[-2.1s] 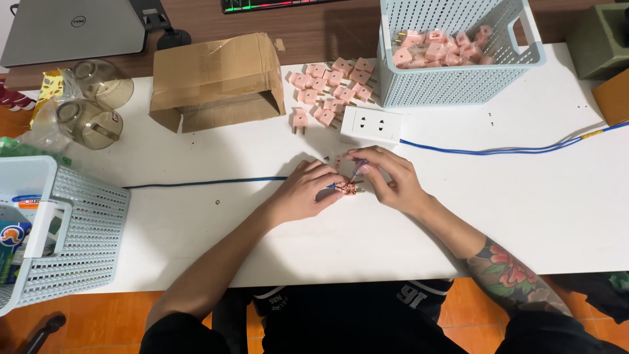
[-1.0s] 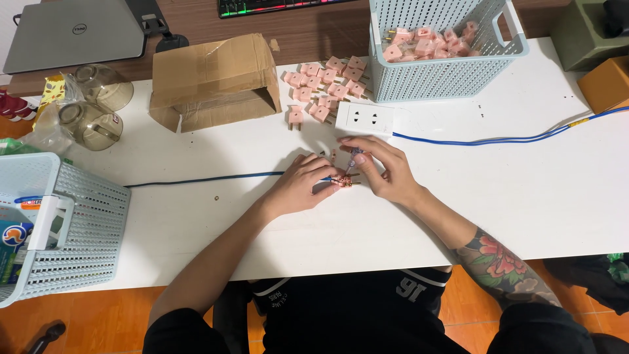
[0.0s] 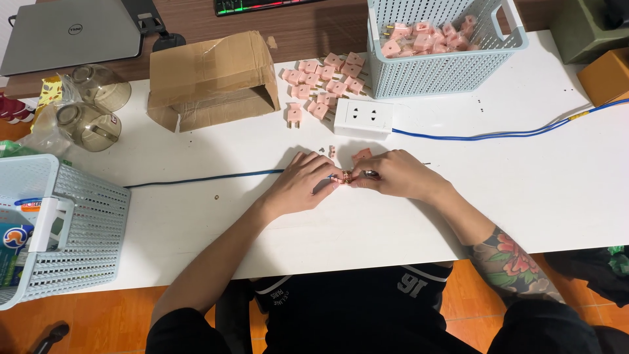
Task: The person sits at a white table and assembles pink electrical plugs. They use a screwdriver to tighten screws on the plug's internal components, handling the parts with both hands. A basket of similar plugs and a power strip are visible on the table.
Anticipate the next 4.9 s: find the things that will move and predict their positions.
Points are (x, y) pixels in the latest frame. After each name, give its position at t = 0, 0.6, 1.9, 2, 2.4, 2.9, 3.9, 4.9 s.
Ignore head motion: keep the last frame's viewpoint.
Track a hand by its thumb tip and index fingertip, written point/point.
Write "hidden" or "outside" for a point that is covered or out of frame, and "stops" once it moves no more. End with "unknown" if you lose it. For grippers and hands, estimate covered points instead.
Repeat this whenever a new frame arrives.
left hand: (338, 187)/(340, 178) (339, 183)/(338, 179) (340, 183)/(340, 178) (340, 183)/(339, 178) (339, 184)/(339, 178) (341, 176)/(337, 174) stops
right hand: (353, 181)/(355, 176) (352, 180)/(355, 178) (356, 180)/(353, 173) (356, 181)/(354, 174) (349, 181)/(350, 173) (349, 175)/(349, 169) (346, 174)/(344, 168) (355, 177)/(353, 173)

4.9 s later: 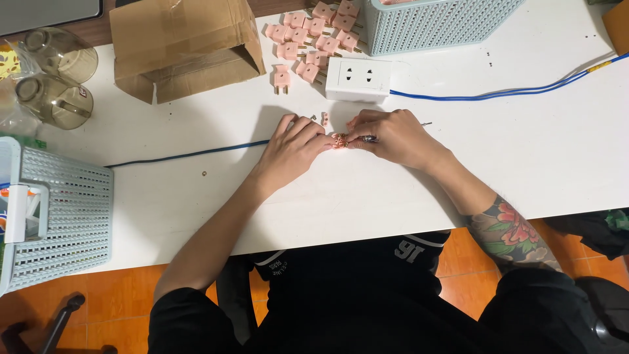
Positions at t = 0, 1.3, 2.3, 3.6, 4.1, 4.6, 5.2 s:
clear-handled screwdriver: (371, 139) (371, 143) (370, 143) (370, 105) (357, 118) (355, 125) (344, 132)
right hand: (349, 146)/(347, 142) (348, 144)/(343, 141) (353, 144)/(350, 143) (364, 112)/(364, 85) (356, 121)/(350, 95) (356, 127)/(346, 106) (341, 137)/(331, 117)

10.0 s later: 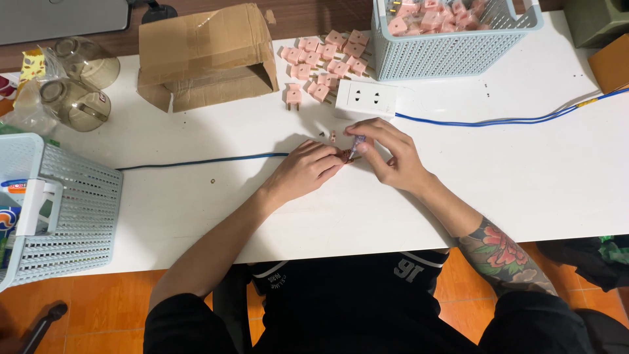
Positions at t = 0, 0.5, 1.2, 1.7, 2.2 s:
clear-handled screwdriver: (357, 146) (382, 125) (386, 121) (382, 123) (365, 131)
small pink cord clamp: (333, 136) (333, 136) (342, 153) stops
left hand: (341, 165)/(343, 164) (331, 143)/(334, 124) (349, 164)/(350, 149) (347, 162)/(347, 149) (349, 163)/(344, 144)
right hand: (355, 146)/(348, 129) (385, 119)/(382, 100) (386, 118)/(383, 98) (383, 121)/(378, 101) (366, 132)/(362, 112)

